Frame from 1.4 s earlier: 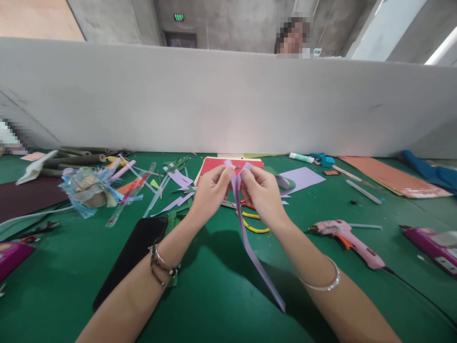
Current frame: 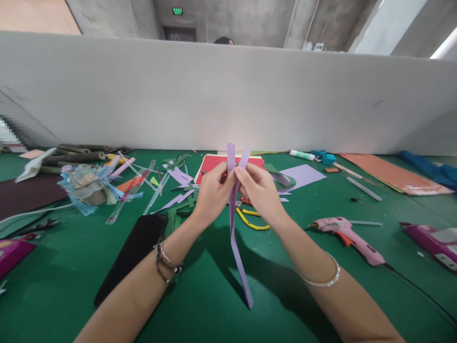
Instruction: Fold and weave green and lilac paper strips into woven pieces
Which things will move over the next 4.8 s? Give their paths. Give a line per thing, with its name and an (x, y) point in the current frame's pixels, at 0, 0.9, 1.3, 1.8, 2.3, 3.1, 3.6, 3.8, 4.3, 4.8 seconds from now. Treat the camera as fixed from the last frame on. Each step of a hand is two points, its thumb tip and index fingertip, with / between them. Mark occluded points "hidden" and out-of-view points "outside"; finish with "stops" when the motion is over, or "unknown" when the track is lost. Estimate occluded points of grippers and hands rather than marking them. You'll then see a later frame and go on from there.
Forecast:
lilac paper strip: (233, 219) (238, 209) (243, 212) (237, 202) (237, 208) (239, 198) (238, 193) (238, 192) (240, 191) (245, 187)
lilac paper strip: (231, 216) (237, 207) (241, 208) (235, 202) (233, 200) (236, 192) (235, 181) (236, 184) (236, 180) (240, 174)
left hand: (237, 169)/(237, 180) (238, 170)/(227, 191) (234, 168)/(226, 191) (239, 171)/(233, 188) (230, 167)/(228, 187) (234, 170)/(233, 188) (236, 171)/(231, 188) (236, 170)/(230, 189) (237, 171)/(229, 191) (242, 174)/(236, 188)
right hand: (236, 166)/(239, 181) (245, 162)/(252, 182) (236, 172)/(243, 186) (245, 164)/(251, 182) (238, 169)/(243, 186) (242, 164)/(246, 185) (238, 168)/(243, 184) (240, 167)/(244, 185) (239, 168)/(246, 185) (245, 164)/(249, 184)

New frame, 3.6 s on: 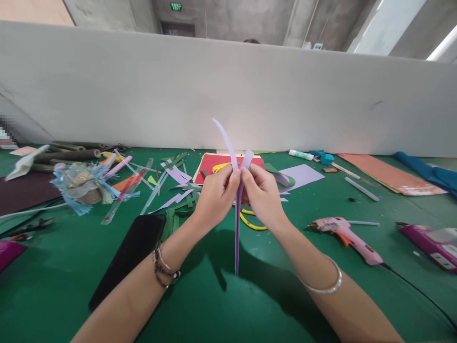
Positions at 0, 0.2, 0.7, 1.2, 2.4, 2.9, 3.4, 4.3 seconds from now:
lilac paper strip: (239, 193) (239, 193) (241, 191) (246, 187) (245, 183) (244, 176) (250, 173) (250, 166)
lilac paper strip: (236, 181) (237, 184) (238, 180) (241, 174) (234, 172) (234, 167) (239, 169) (238, 161)
right hand: (240, 168)/(244, 184) (241, 167)/(245, 185) (240, 167)/(248, 185) (247, 164)/(250, 184) (243, 167)/(244, 186) (243, 166)/(248, 187) (250, 163)/(253, 186) (244, 168)/(254, 188)

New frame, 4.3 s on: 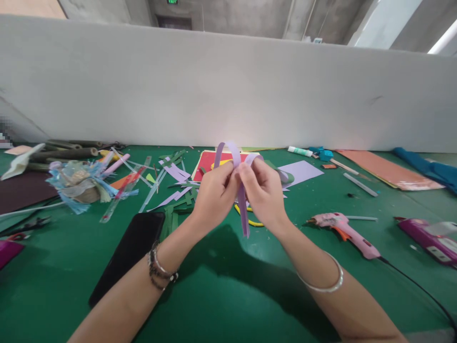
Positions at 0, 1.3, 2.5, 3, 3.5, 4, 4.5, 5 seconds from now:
lilac paper strip: (236, 156) (234, 160) (232, 156) (233, 158) (227, 159) (229, 158) (233, 158) (225, 156)
right hand: (242, 163)/(252, 184) (251, 160)/(254, 184) (243, 164)/(245, 184) (246, 161)/(252, 183) (248, 160)/(249, 184) (241, 163)/(246, 185) (246, 160)/(252, 184) (250, 158)/(254, 184)

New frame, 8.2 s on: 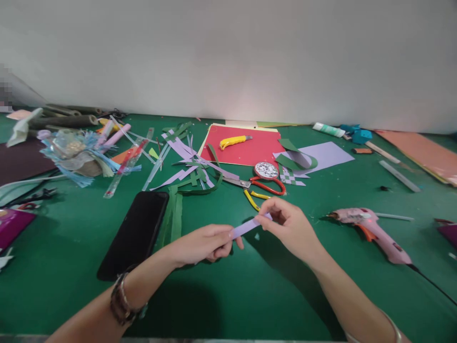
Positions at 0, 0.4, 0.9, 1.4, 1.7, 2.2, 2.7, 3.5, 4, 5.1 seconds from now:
lilac paper strip: (245, 228) (250, 218) (241, 230) (230, 228) (238, 232) (240, 230) (237, 227) (238, 225) (234, 220) (231, 215)
left hand: (238, 232)/(239, 250) (236, 226)/(233, 244) (230, 229)/(227, 238) (234, 227)/(232, 231) (233, 229)/(236, 232) (233, 228)/(236, 231) (232, 223)/(233, 229) (230, 219)/(230, 223) (224, 211)/(226, 212) (217, 205)/(217, 205)
right hand: (256, 218)/(262, 218) (267, 205)/(270, 202) (243, 228)/(239, 216) (238, 231)/(256, 245) (237, 238)/(242, 243) (237, 236)/(250, 247) (239, 232)/(241, 244) (243, 231)/(242, 239) (246, 229)/(245, 243) (247, 224)/(247, 234)

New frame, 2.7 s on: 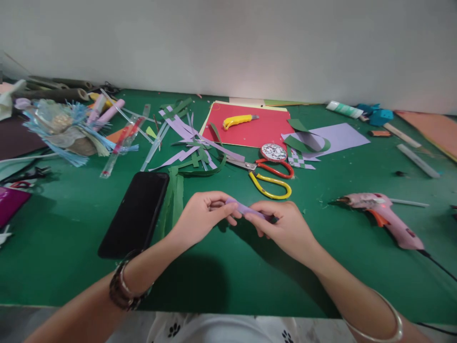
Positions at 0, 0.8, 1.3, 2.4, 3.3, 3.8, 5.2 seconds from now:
lilac paper strip: (244, 209) (246, 206) (242, 201) (239, 194) (237, 175) (251, 177) (251, 214)
left hand: (238, 206)/(239, 211) (236, 201)/(236, 205) (230, 192)/(231, 194) (222, 186)/(221, 186) (201, 165)/(199, 169) (210, 173)/(208, 174) (244, 217)/(233, 235)
right hand: (246, 215)/(247, 226) (249, 213)/(248, 222) (253, 212)/(252, 226) (254, 207)/(254, 217) (277, 183)/(270, 193) (295, 179)/(286, 198) (257, 203)/(272, 225)

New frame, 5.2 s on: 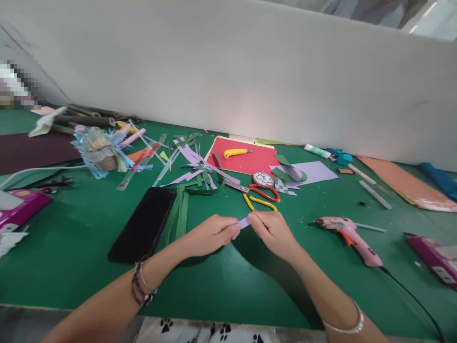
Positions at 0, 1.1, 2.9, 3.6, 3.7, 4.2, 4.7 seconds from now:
lilac paper strip: (243, 223) (220, 206) stops
lilac paper strip: (212, 169) (212, 169) (223, 214) (233, 205) stops
left hand: (238, 225)/(229, 241) (226, 283)/(209, 289) (228, 197)/(234, 213) (237, 211)/(240, 224) (236, 210)/(239, 223) (234, 205)/(238, 222) (239, 207)/(239, 225)
right hand: (248, 214)/(259, 234) (220, 177)/(225, 177) unknown

